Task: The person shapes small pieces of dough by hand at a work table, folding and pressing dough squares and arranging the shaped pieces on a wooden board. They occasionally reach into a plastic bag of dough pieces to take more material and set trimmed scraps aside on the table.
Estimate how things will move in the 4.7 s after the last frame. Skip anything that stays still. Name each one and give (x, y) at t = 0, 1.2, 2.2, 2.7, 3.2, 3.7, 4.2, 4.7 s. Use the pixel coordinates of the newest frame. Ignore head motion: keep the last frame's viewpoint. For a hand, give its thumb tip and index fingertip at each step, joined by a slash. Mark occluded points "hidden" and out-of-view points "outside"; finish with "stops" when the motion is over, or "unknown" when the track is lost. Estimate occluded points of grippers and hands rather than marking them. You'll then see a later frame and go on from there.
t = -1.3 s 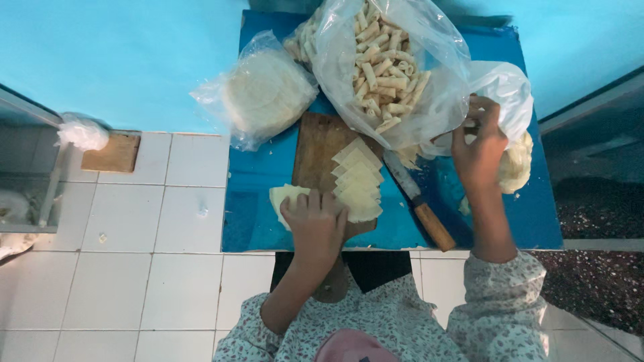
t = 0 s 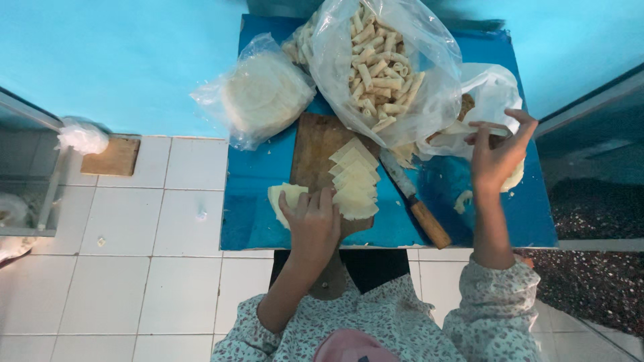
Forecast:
small pale plastic spoon: (477, 128) (372, 210) (470, 129) stops
left hand: (335, 208)/(332, 193) (342, 207)/(340, 198) (352, 212)/(352, 196) (348, 217)/(348, 206) (345, 226)/(346, 214) (342, 217)/(348, 208) (347, 213)/(347, 208) (341, 211)/(347, 201)
right hand: (483, 127)/(507, 114) (389, 220)/(395, 216) (369, 214)/(384, 196) (356, 223)/(368, 206) (365, 221)/(368, 203) (363, 216)/(366, 201) (364, 215)/(365, 196) (361, 210)/(362, 191)

